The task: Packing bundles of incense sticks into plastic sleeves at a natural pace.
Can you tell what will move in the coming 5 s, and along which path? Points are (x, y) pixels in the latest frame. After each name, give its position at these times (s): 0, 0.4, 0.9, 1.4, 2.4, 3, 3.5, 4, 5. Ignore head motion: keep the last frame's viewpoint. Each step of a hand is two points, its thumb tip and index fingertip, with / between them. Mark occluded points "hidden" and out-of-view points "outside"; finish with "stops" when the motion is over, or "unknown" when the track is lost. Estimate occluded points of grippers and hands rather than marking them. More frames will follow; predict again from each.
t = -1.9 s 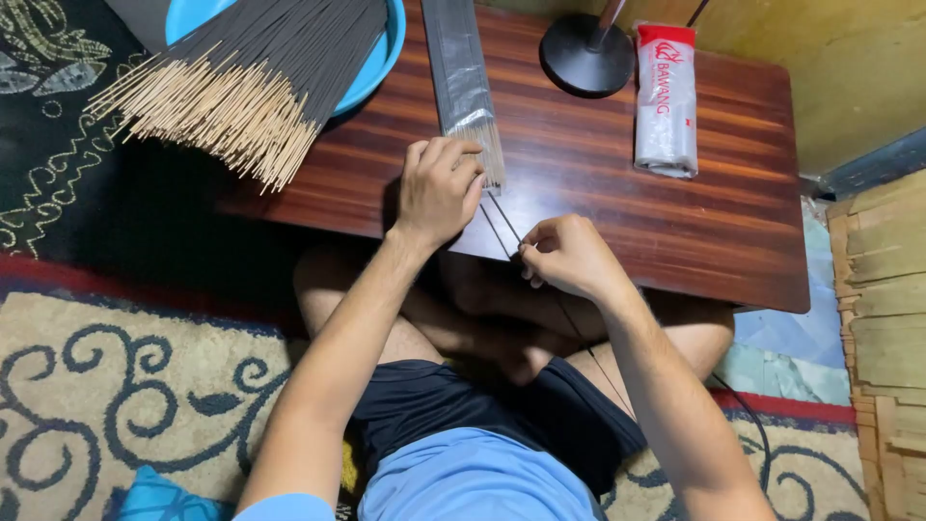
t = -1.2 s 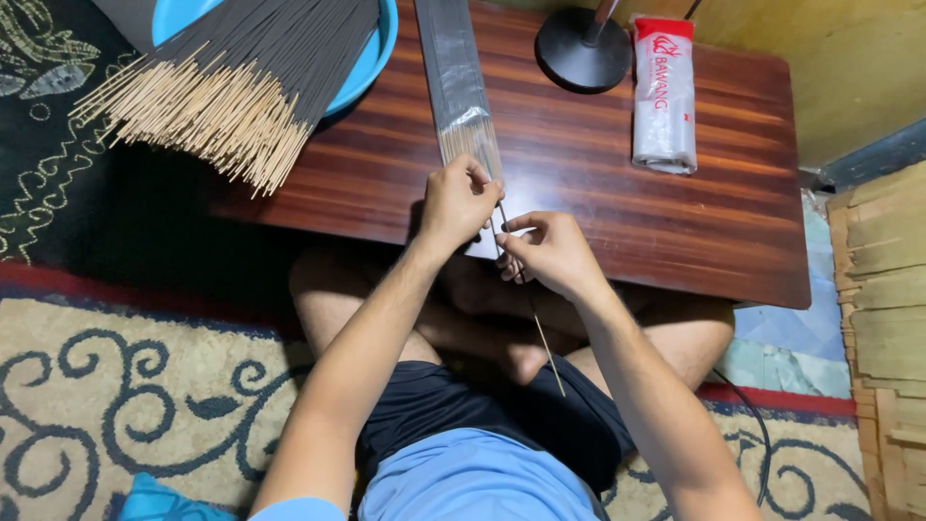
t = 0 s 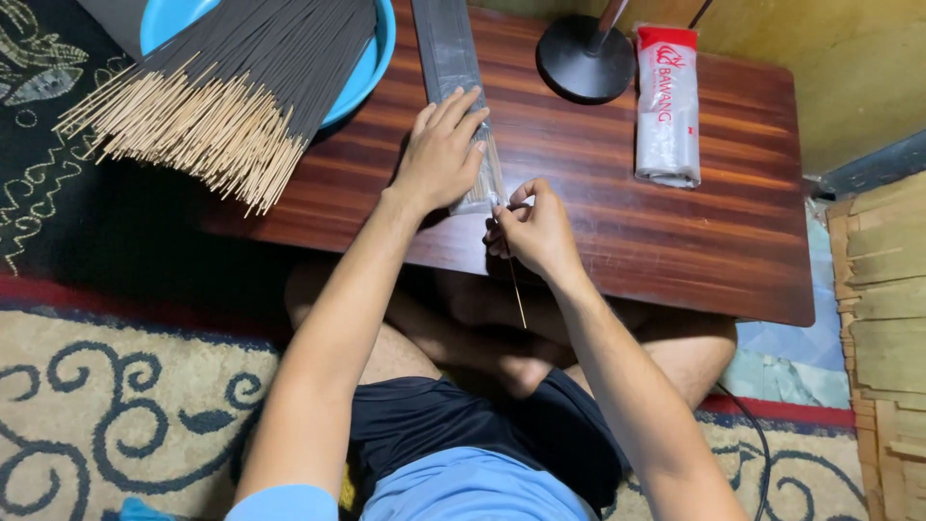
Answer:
clear plastic sleeve of incense sticks: (454, 95) (461, 105) (457, 106) (458, 109) (462, 111) (461, 112) (461, 127) stops
black incense stick: (499, 224) (498, 221) (496, 209) (489, 173) hidden hidden hidden hidden hidden
left hand: (477, 147)/(483, 112) (449, 137)/(458, 100) (486, 151)/(485, 116) (491, 154)/(485, 121) (490, 129)/(476, 91) (491, 130)/(476, 94) (472, 102)/(470, 68) (478, 102)/(471, 68) (484, 111)/(470, 70)
right hand: (500, 208)/(517, 202) (492, 209)/(515, 203) (492, 216)/(516, 211) (492, 202)/(508, 198) (499, 223)/(515, 212) (504, 235)/(498, 217) (499, 246)/(499, 222) (497, 241)/(502, 223) (499, 230)/(512, 207)

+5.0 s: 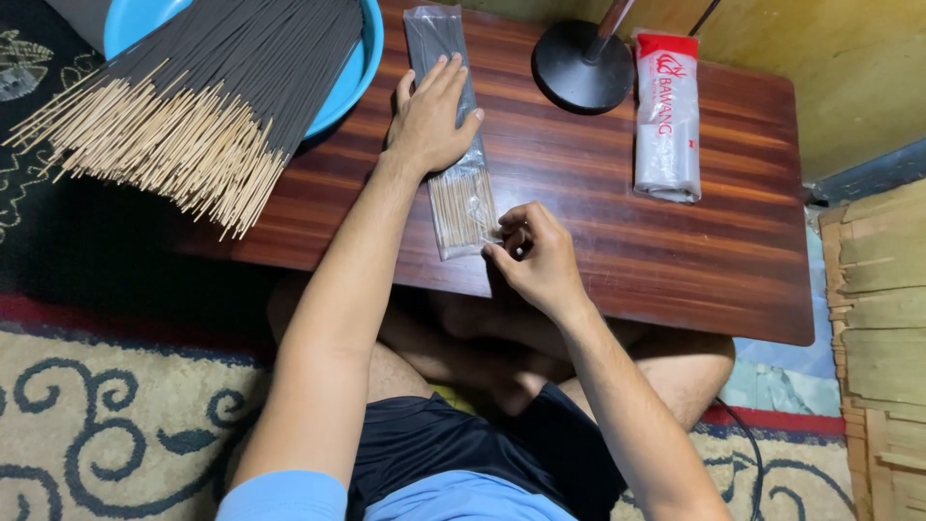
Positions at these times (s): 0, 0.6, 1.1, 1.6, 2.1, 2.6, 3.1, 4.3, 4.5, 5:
left hand: (474, 115)/(459, 69) (474, 117)/(460, 68) (473, 116)/(459, 70) (474, 118)/(460, 70) (474, 117)/(458, 70) (473, 118)/(458, 70) (474, 119)/(457, 70) (466, 110)/(460, 78) (445, 133)/(447, 114) (296, 146)/(292, 139)
right hand: (490, 248)/(504, 225) (502, 243)/(505, 230) (506, 241)/(508, 234) (493, 244)/(503, 230) (481, 247)/(500, 224) (465, 246)/(499, 222) (442, 248)/(497, 211) (496, 255)/(499, 238) (506, 243)/(508, 232) (505, 244)/(509, 234)

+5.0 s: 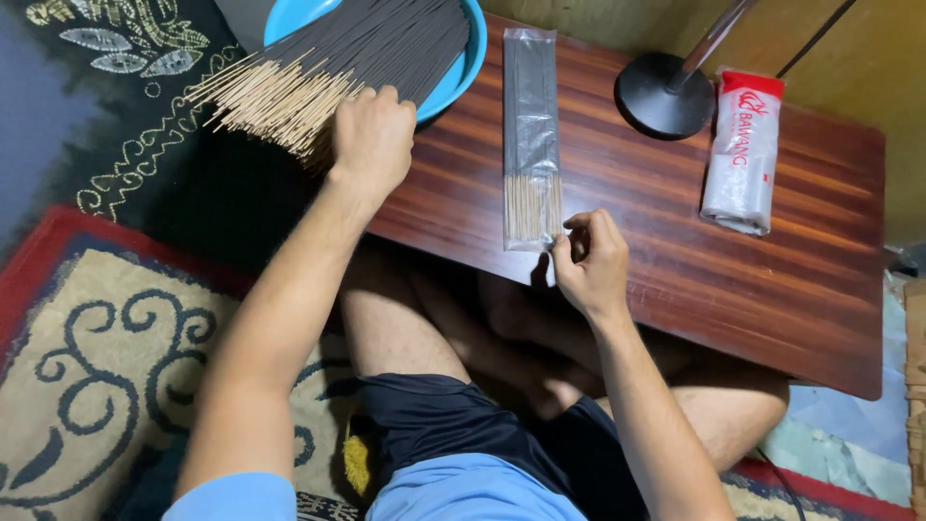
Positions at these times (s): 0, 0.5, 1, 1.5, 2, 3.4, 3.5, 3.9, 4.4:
clear plastic sleeve of incense sticks: (531, 139) (531, 139) (531, 139) (531, 139) (531, 139) (527, 128) (529, 128) (531, 116) (528, 117)
black incense stick: hidden hidden (511, 154) (457, 117) (475, 145) (630, 248) (642, 247) (611, 294) (579, 345)
left hand: (394, 131)/(392, 125) (380, 132)/(378, 122) (515, 166)/(519, 156) (521, 167)/(518, 152) (537, 186)/(539, 180) (543, 246)/(547, 190) (531, 245)/(539, 196) (538, 212)/(537, 201) (542, 205)/(538, 202)
right hand: (565, 237)/(570, 228) (563, 234)/(570, 229) (555, 231)/(560, 221) (559, 218)/(558, 213) (560, 217)/(566, 201) (575, 212)/(569, 200) (582, 214)/(581, 201) (574, 238)/(577, 226) (551, 262)/(557, 249)

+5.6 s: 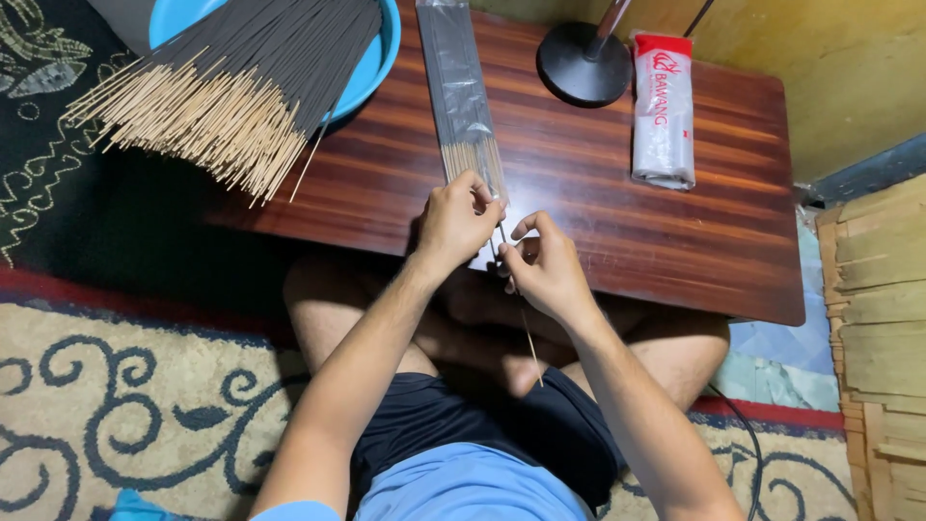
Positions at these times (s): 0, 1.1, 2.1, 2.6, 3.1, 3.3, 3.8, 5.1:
black incense stick: (515, 281) (505, 236) (495, 164) hidden hidden hidden hidden hidden
left hand: (495, 204)/(487, 203) (503, 157)/(496, 124) stops
right hand: (509, 248)/(518, 240) (499, 224)/(512, 218) (498, 214)/(508, 210) (501, 230)/(511, 222) (502, 216)/(507, 200) (502, 222)/(514, 198) (497, 212)/(520, 192) (508, 213)/(517, 193)

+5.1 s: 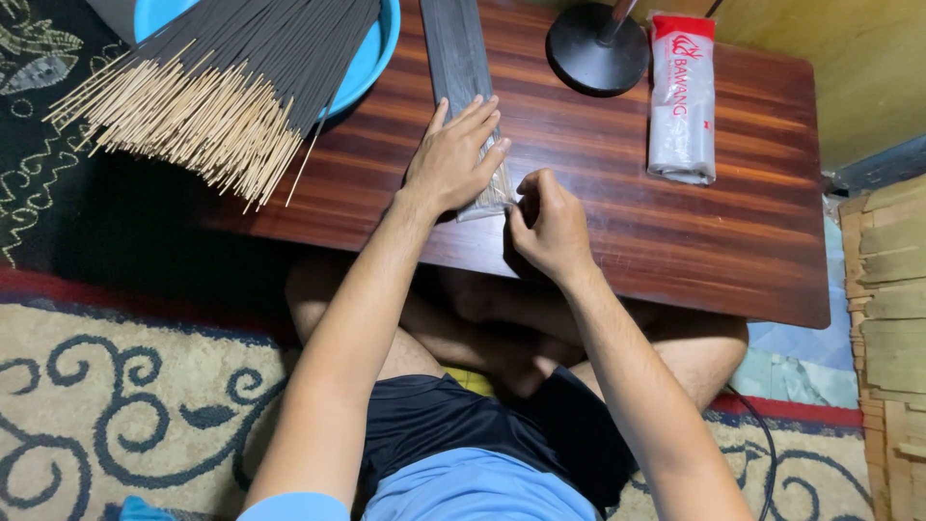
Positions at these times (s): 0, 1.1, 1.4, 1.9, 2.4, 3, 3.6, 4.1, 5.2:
left hand: (506, 145)/(496, 115) (504, 144)/(494, 116) (504, 145)/(494, 117) (505, 146)/(495, 118) (506, 147)/(496, 118) (505, 145)/(495, 118) (505, 144)/(495, 117) (505, 143)/(496, 114) (306, 107)/(299, 99)
right hand: (512, 211)/(522, 191) (510, 208)/(524, 187) (506, 210)/(521, 189) (494, 210)/(523, 187) (484, 209)/(521, 186) (508, 216)/(517, 204) (515, 211)/(526, 209) (500, 215)/(516, 218) (503, 215)/(520, 223)

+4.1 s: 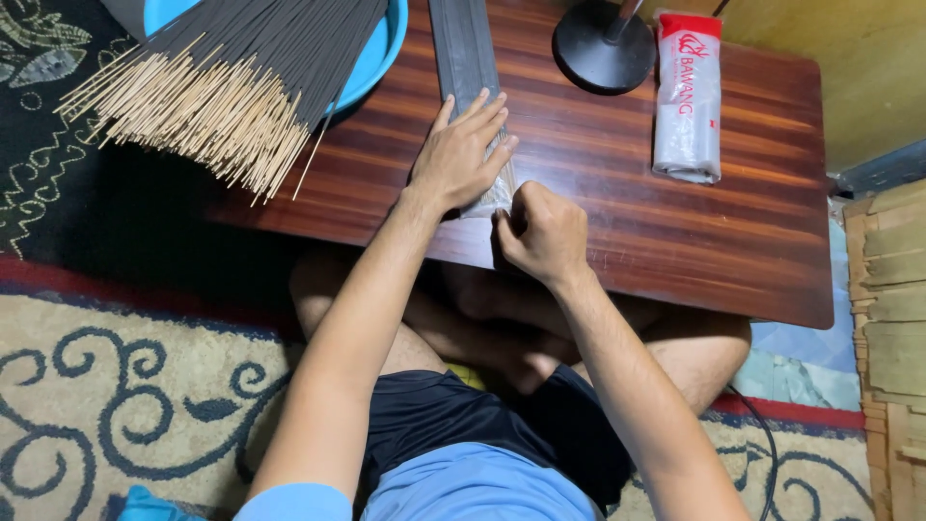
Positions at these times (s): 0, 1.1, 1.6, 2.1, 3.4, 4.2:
black incense stick: hidden hidden (432, 136) (367, 129) (528, 177) (589, 214)
left hand: (512, 141)/(503, 113) (315, 103)/(309, 95) (456, 130)/(463, 115) (485, 158)/(478, 145) (442, 141)/(456, 120) (497, 208)/(499, 162)
right hand: (505, 212)/(521, 216) (508, 212)/(525, 220) (497, 210)/(514, 188) (526, 175)/(516, 170) (527, 182)/(517, 169) (544, 172)/(539, 163)

